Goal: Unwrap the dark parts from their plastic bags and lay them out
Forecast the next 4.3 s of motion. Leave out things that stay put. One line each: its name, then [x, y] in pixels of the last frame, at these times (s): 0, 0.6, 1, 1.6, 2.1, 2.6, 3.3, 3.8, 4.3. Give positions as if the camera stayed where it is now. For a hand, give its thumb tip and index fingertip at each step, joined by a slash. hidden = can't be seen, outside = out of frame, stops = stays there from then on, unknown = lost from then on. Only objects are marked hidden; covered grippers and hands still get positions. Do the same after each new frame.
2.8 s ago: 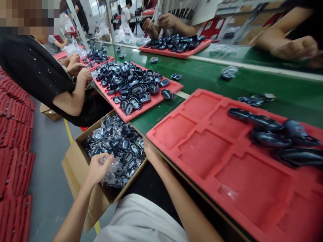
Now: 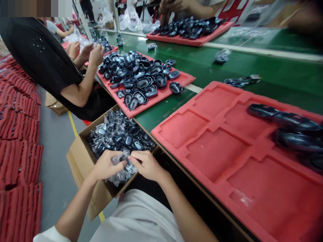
bunch of empty clear plastic bags: [120, 173] [120, 174] [116, 175] [108, 168] [121, 162] [125, 170] [119, 168] [115, 163] [110, 161]
dark glossy oval shell: [125, 159] [132, 156] [125, 149] hidden hidden hidden hidden hidden hidden
dark glossy oval shell: hidden hidden hidden hidden [129, 145] [130, 152] [131, 152] hidden hidden
dark glossy oval shell: hidden hidden hidden hidden hidden hidden hidden [138, 135] [124, 142]
left hand: [125, 161]/[121, 166] [123, 155]/[114, 168] [119, 152]/[120, 167] [106, 157]/[110, 152] [125, 153]/[123, 155] [129, 151]/[122, 161] [118, 153]/[117, 161] [111, 156]/[111, 147] [109, 147]/[112, 152]
right hand: [130, 155]/[139, 164] [128, 155]/[124, 149] [126, 146]/[120, 143] [126, 124]/[120, 124] [131, 143]/[133, 152] [131, 149]/[133, 151] [128, 148]/[124, 148] [134, 132]/[134, 135] [132, 140]/[134, 146]

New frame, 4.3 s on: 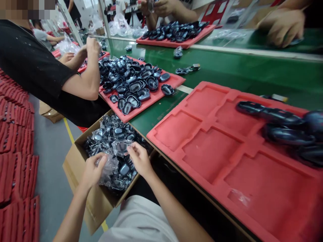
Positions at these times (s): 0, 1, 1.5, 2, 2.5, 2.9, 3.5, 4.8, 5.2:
bunch of empty clear plastic bags: [108, 169] [121, 176] [116, 171] [112, 165] [117, 169] [118, 170] [121, 175] hidden outside
dark glossy oval shell: [121, 148] [121, 154] [134, 149] hidden hidden hidden hidden hidden hidden
dark glossy oval shell: hidden hidden hidden [139, 141] [127, 153] [123, 155] [126, 157] hidden hidden
left hand: [106, 155]/[109, 159] [121, 155]/[118, 167] [112, 160]/[111, 168] [105, 160]/[109, 159] [112, 154]/[114, 161] [118, 156]/[116, 162] [122, 157]/[117, 167] unknown
right hand: [129, 146]/[131, 151] [126, 155]/[127, 158] [131, 143]/[130, 144] [136, 139]/[133, 138] [124, 155]/[125, 142] [124, 153]/[130, 159] [128, 156]/[132, 160] [190, 213]/[190, 220] [192, 230]/[195, 236]

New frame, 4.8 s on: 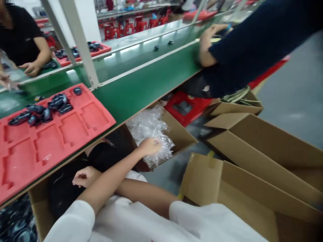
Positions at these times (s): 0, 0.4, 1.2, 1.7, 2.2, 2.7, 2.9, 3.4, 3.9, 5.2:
dark glossy oval shell: hidden hidden hidden [7, 227] outside outside outside outside outside hidden
left hand: [161, 144]/[158, 147] [169, 158]/[164, 147] outside outside outside outside outside outside outside outside
right hand: [70, 184]/[73, 186] [78, 186]/[81, 186] [25, 219]/[22, 228] [5, 221]/[11, 222] outside outside outside outside outside outside

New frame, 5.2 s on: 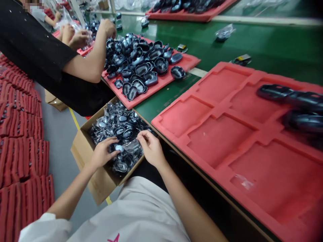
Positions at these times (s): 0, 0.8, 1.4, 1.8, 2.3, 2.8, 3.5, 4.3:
crumpled clear plastic bags: [111, 149] [119, 146] [117, 147] [98, 145] [99, 151] [116, 145] [104, 145] [94, 141]
dark glossy oval shell: [118, 148] [126, 143] [129, 147] [130, 137] hidden hidden hidden hidden
dark glossy oval shell: hidden hidden hidden hidden [112, 159] [124, 142] [134, 135] hidden
left hand: [120, 151]/[120, 142] [126, 146]/[125, 142] [125, 144]/[120, 149] [103, 143]/[98, 140] [107, 144]/[102, 154] [126, 145]/[124, 142] [113, 143]/[107, 148] [104, 138]/[101, 142]
right hand: [139, 135]/[138, 139] [129, 146]/[136, 152] [128, 146]/[131, 149] [123, 135]/[122, 136] [116, 160]/[113, 160] [129, 141]/[136, 149] [132, 131]/[130, 134] [115, 157]/[113, 152]

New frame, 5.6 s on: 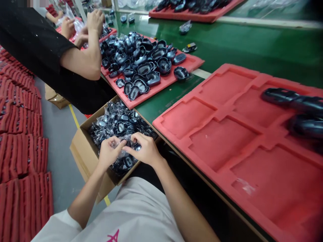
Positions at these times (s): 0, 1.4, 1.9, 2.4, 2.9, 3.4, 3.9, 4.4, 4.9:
crumpled clear plastic bags: [117, 144] [113, 142] [112, 138] [115, 145] [104, 147] [105, 144] [111, 141] [121, 142] [127, 138]
dark glossy oval shell: hidden [129, 132] [125, 140] [130, 143] [129, 136] hidden hidden hidden hidden
dark glossy oval shell: hidden hidden hidden hidden hidden [126, 140] [127, 138] [132, 135] [137, 135]
left hand: [127, 141]/[120, 147] [123, 140]/[123, 136] [123, 140]/[120, 136] [125, 142]/[121, 147] [105, 144]/[106, 140] [114, 140]/[111, 145] [121, 142]/[120, 134] [130, 138]/[125, 144] [138, 137]/[133, 130]
right hand: [126, 143]/[131, 145] [132, 138]/[131, 122] [127, 142]/[132, 150] [128, 144]/[132, 145] [131, 136]/[131, 139] [129, 136]/[129, 136] [133, 137]/[136, 139] [138, 135]/[138, 136] [145, 136]/[147, 143]

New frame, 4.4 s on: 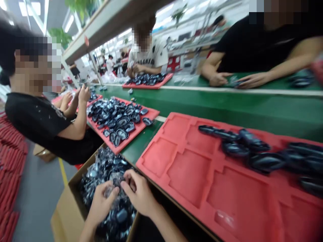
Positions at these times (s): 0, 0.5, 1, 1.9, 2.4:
crumpled clear plastic bags: [110, 191] [115, 185] [103, 196] [115, 206] [107, 199]
dark glossy oval shell: [119, 180] [123, 179] [122, 193] hidden hidden
dark glossy oval shell: hidden hidden hidden [125, 194] [127, 186]
left hand: [118, 185]/[115, 193] [125, 182]/[120, 175] [115, 197]/[112, 194] [123, 198]/[124, 193] [118, 193]/[113, 201]
right hand: [124, 180]/[124, 180] [130, 179]/[134, 186] [126, 190]/[123, 191] [131, 181]/[138, 194] [125, 182]/[121, 178]

